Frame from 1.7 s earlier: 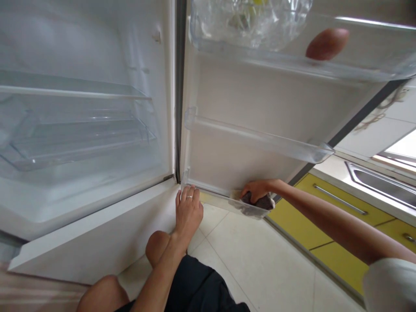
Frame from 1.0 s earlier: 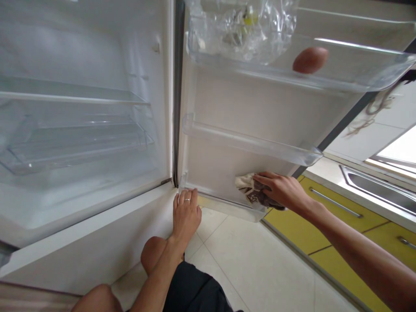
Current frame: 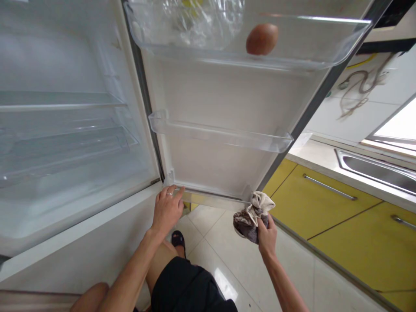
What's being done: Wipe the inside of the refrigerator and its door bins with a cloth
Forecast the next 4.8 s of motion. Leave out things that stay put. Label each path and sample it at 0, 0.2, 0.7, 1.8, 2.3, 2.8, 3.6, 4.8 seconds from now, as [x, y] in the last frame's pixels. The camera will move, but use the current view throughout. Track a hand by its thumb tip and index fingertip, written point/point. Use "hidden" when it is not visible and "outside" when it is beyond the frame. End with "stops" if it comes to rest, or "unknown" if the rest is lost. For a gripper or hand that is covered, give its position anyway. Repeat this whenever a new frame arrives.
beige and brown cloth: [253, 218] [246, 218] [188, 206] [144, 197] [149, 203] [173, 216] hidden [239, 213]
left hand: [179, 199]/[184, 188] [172, 199]/[185, 188] [176, 185]/[179, 189] [124, 223]/[140, 220] [135, 229]/[149, 229] [169, 197]/[178, 185] [172, 197]/[178, 184] [163, 203]/[174, 176]
right hand: [257, 216]/[256, 211] [250, 225]/[256, 216] [186, 218]/[183, 206] [152, 194]/[158, 188] [159, 200]/[162, 196] [172, 209]/[176, 202] unknown

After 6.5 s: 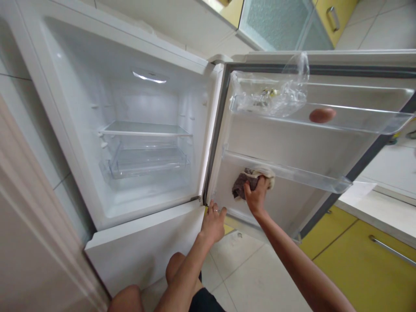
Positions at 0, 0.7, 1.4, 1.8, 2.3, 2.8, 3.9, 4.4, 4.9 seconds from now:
beige and brown cloth: [251, 182] [227, 195] [259, 198] [292, 207] [285, 223] [336, 222] [336, 273] [294, 251] [251, 224]
left hand: [220, 225]/[224, 209] [218, 226]/[219, 206] [214, 223]/[219, 206] [215, 222]/[220, 206] [214, 222]/[219, 206] [210, 220]/[214, 207] [214, 222]/[215, 205] [268, 255]/[260, 235] [265, 238]/[244, 223]
right hand: [248, 182]/[254, 174] [222, 202]/[216, 195] [266, 200]/[254, 192] [301, 206]/[291, 197] [293, 226]/[282, 220] [361, 229]/[355, 214] [352, 276]/[344, 257] [310, 249]/[312, 236] [264, 280]/[270, 239]

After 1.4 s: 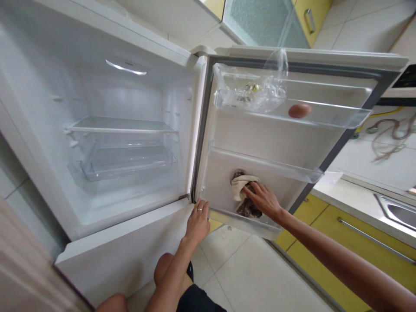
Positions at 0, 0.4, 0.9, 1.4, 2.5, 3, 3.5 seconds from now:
beige and brown cloth: [246, 192] [275, 199] [269, 214] [312, 210] [312, 256] [276, 241] [237, 219]
left hand: [203, 221]/[208, 203] [204, 219]/[209, 203] [202, 219]/[207, 203] [199, 218]/[202, 205] [202, 220]/[203, 202] [253, 247]/[246, 228] [249, 232]/[231, 218]
right hand: [252, 194]/[241, 187] [283, 198]/[275, 189] [277, 217]/[266, 212] [332, 214]/[327, 202] [325, 256]/[318, 241] [290, 237]/[292, 224] [249, 272]/[253, 232]

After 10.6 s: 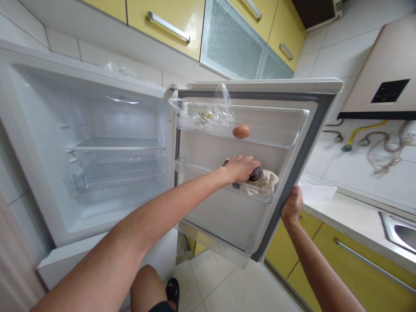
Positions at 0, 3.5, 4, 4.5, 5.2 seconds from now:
beige and brown cloth: [257, 178] [165, 138] [138, 185] [145, 209] [176, 204]
left hand: [248, 171]/[255, 170] [165, 141]/[158, 136] [136, 188]/[128, 186] [137, 221]/[129, 203] [193, 261]/[154, 223]

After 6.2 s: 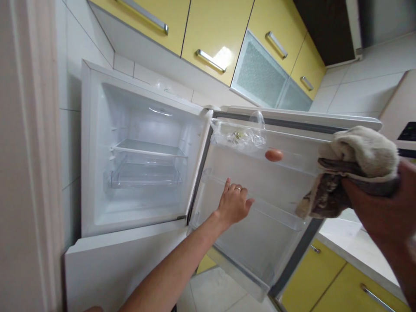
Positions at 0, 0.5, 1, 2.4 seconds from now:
beige and brown cloth: [351, 169] [248, 156] [201, 151] [396, 169]
right hand: [328, 172]/[368, 154] [247, 157]/[243, 145] [196, 150]/[195, 149] [411, 169]/outside

